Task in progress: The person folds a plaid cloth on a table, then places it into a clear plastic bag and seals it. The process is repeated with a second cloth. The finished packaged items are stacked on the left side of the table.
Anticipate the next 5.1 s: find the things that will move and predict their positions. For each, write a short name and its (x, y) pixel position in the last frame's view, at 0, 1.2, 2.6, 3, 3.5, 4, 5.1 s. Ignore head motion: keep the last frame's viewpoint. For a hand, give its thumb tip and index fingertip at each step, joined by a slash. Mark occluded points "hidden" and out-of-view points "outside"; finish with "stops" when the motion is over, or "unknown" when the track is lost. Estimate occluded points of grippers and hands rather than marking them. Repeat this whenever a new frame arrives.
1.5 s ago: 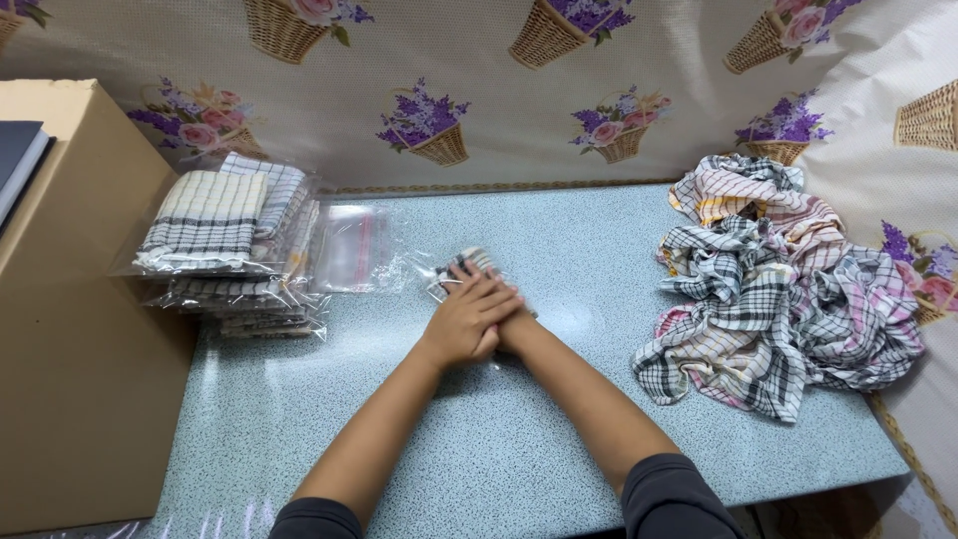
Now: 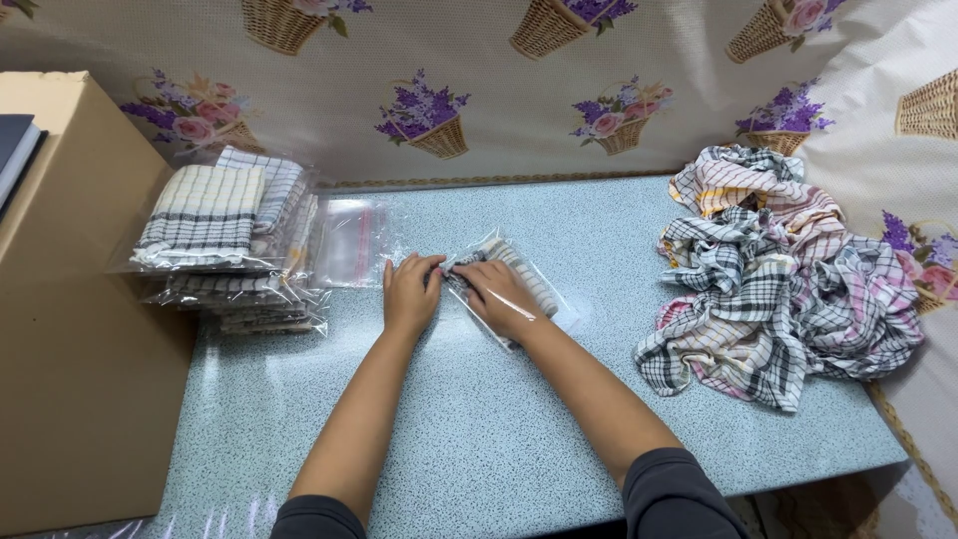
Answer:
folded plaid cloth: (503, 287) (498, 287) (490, 287) (469, 275) (456, 269) (454, 273) (464, 298)
clear plastic bag: (506, 290) (502, 289) (494, 287) (475, 281) (457, 269) (454, 273) (467, 300)
left hand: (437, 270)/(444, 259) (441, 273)/(449, 259) (444, 275)/(449, 270) (459, 270)/(453, 260) (449, 266)/(433, 248) (469, 290)/(452, 258) (451, 273)/(429, 258)
right hand: (464, 290)/(458, 273) (453, 298)/(451, 270) (464, 291)/(460, 273) (462, 302)/(457, 285) (488, 282)/(495, 252) (479, 276)/(490, 250) (526, 245)/(517, 242)

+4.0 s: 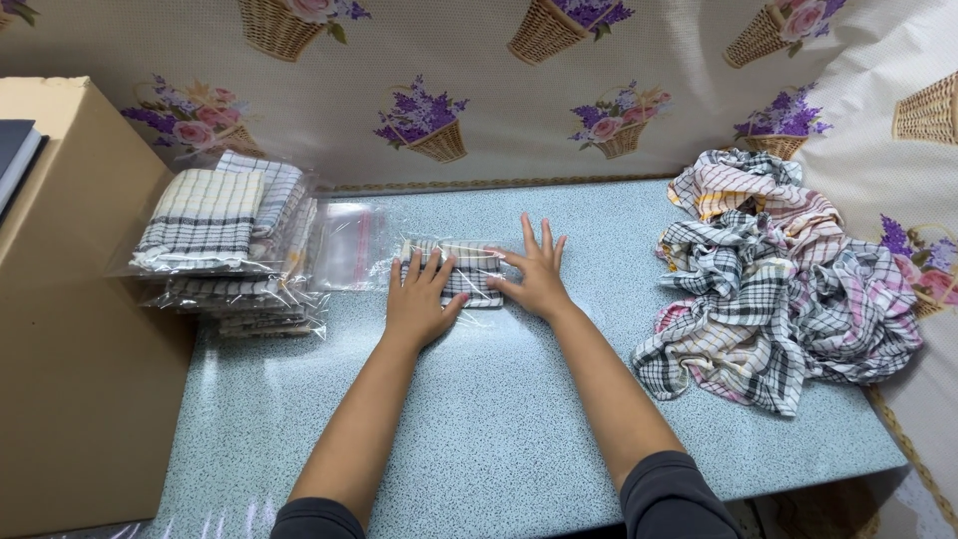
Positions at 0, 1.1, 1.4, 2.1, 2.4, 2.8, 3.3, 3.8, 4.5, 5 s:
folded plaid cloth: (454, 275) (464, 300) (467, 311) (410, 202) (174, 167) (233, 207) (251, 200) (229, 203) stops
clear plastic bag: (454, 275) (467, 302) (472, 314) (403, 194) (173, 167) (236, 204) (254, 194) (227, 195) (226, 209) (226, 209)
white plaid cloth with dark borders: (700, 252) (700, 252) (700, 252) (700, 252) (700, 252) (700, 252) (700, 252) (700, 252) (612, 243) (550, 261)
left hand: (469, 292)/(453, 260) (451, 275)/(430, 261) (446, 295)/(434, 281) (393, 224)/(394, 218) (258, 224)/(225, 200) (297, 238)/(261, 215) (326, 228)/(279, 225) (294, 214)/(247, 206) (365, 215)/(327, 186) (475, 294)/(478, 280)
right hand: (479, 278)/(490, 253) (525, 247)/(517, 244) (552, 233)/(543, 234) (565, 229)/(556, 230) (562, 229)/(552, 229) (557, 229)/(548, 230) (569, 226)/(574, 216) (656, 224)/(689, 215) (512, 251)/(520, 224) (482, 294)/(485, 294)

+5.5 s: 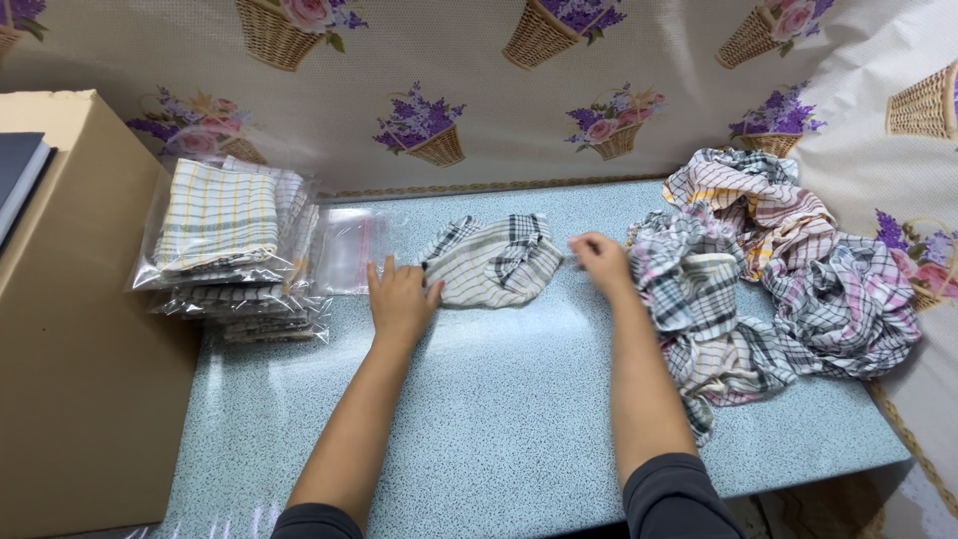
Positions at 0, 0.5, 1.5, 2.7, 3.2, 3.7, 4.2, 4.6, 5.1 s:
white plaid cloth with dark borders: (494, 262) (503, 267) (513, 292) (504, 323) (480, 297) (480, 315) (466, 337) (458, 219) (482, 284)
left hand: (442, 282)/(424, 285) (451, 292)/(446, 264) (476, 289)/(478, 268) (429, 252)/(442, 271) (335, 227)/(344, 246) (292, 290)/(319, 293) (342, 257)/(351, 265) (317, 280)/(342, 270) (356, 311)/(374, 292)
right hand: (574, 245)/(571, 248) (571, 240)/(570, 232) (482, 287)/(487, 281) (515, 291)/(526, 292) (576, 274)/(571, 258) (646, 310)/(639, 306) (572, 250)/(562, 245) (632, 243)/(619, 234) (591, 279)/(591, 285)

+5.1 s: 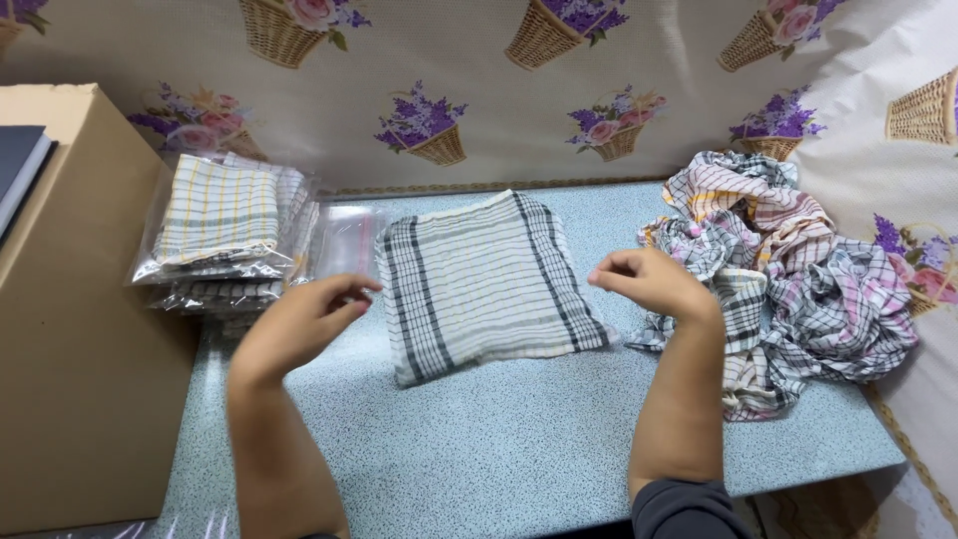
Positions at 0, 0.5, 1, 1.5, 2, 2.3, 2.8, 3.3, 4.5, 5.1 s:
white plaid cloth with dark borders: (486, 284) (480, 282) (489, 274) (488, 273) (489, 275) (482, 285) (469, 295) (463, 301) (470, 315) (471, 314)
left hand: (361, 310)/(378, 292) (439, 310)/(436, 303) (423, 289)/(431, 279) (416, 271)/(424, 278) (415, 267)/(422, 279) (418, 266)/(415, 282) (441, 286)/(417, 262) (429, 283)/(413, 264) (427, 263)/(405, 251) (435, 261)/(392, 243)
right hand: (595, 281)/(594, 287) (505, 319)/(500, 314) (434, 358)/(429, 332) (429, 354)/(436, 343) (420, 359)/(428, 346) (406, 378)/(405, 380) (464, 296)/(477, 255) (496, 272)/(501, 255) (536, 239)/(534, 221) (552, 243)/(545, 227)

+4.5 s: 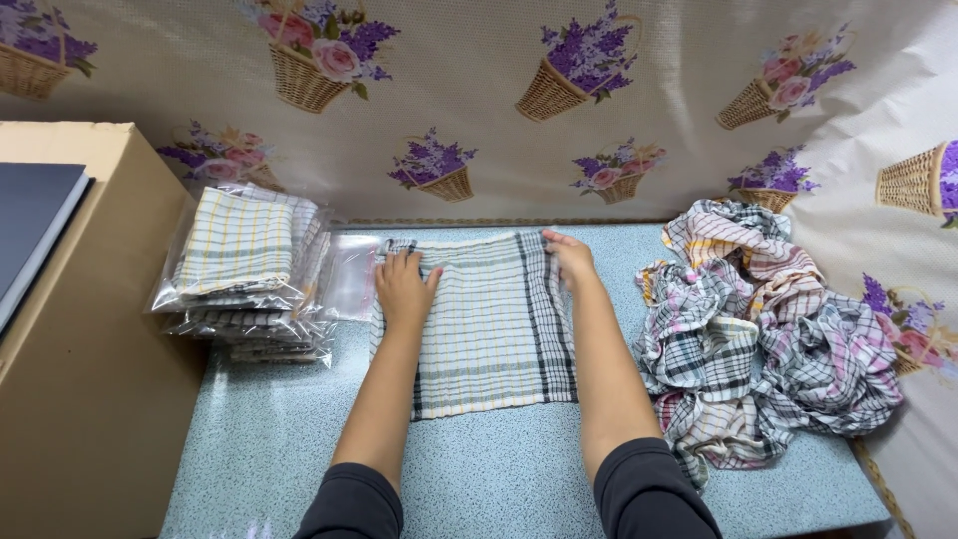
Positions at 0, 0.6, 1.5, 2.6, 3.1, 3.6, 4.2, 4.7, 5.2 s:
white plaid cloth with dark borders: (479, 322) (480, 320) (480, 323) (476, 307) (482, 308) (480, 301) (480, 317) (447, 325) (448, 343)
left hand: (440, 269)/(419, 256) (449, 267)/(408, 247) (443, 264)/(404, 244) (439, 253)/(412, 235) (439, 254)/(408, 234) (496, 305)/(498, 287) (568, 410)/(565, 408) (465, 401)/(481, 356) (382, 385)/(386, 355)
right hand: (547, 251)/(545, 233) (561, 256)/(556, 240) (534, 259)/(558, 245) (480, 266)/(493, 240) (517, 259)/(532, 238) (566, 252)/(572, 239) (566, 258)/(575, 253) (516, 228)/(519, 219) (504, 284)/(508, 266)

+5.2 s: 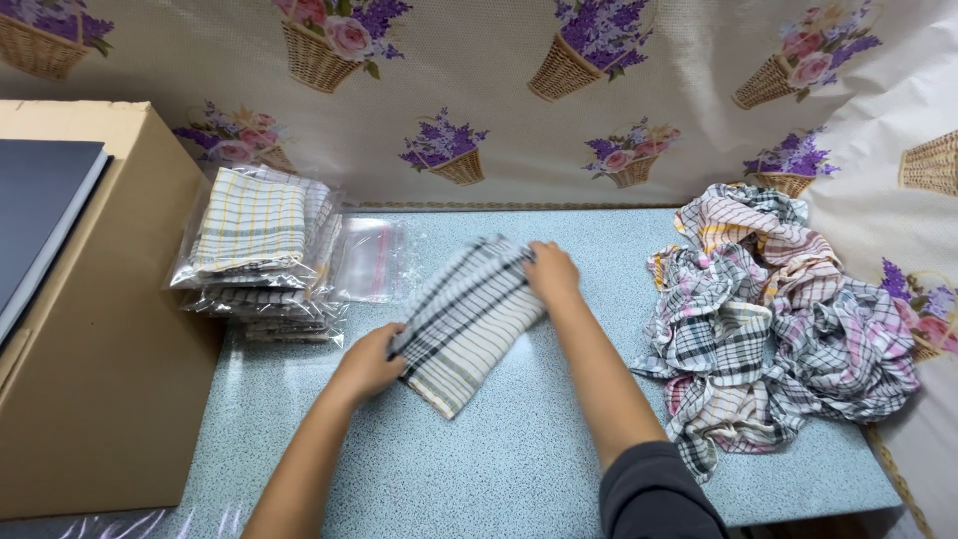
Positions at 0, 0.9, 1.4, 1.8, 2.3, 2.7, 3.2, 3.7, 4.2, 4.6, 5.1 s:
white plaid cloth with dark borders: (469, 323) (477, 325) (481, 319) (484, 323) (499, 319) (507, 304) (506, 298) (490, 287) (485, 272) (497, 273) (501, 295)
left hand: (406, 361)/(409, 333) (399, 332)/(396, 328) (413, 317)/(409, 302) (415, 318)/(414, 317) (418, 321)/(417, 314) (428, 294)/(425, 276) (420, 288)/(413, 265) (396, 284)/(386, 269) (385, 284)/(375, 255) (396, 291)/(386, 272) (400, 283)/(396, 270)
right hand: (524, 266)/(527, 249) (535, 263)/(536, 258) (549, 255)/(542, 251) (547, 254)/(549, 251) (571, 242)/(573, 237) (595, 239)/(596, 234) (591, 240)/(590, 225) (600, 244)/(594, 234) (600, 255)/(601, 238) (609, 240)/(614, 228) (611, 258)/(617, 244)

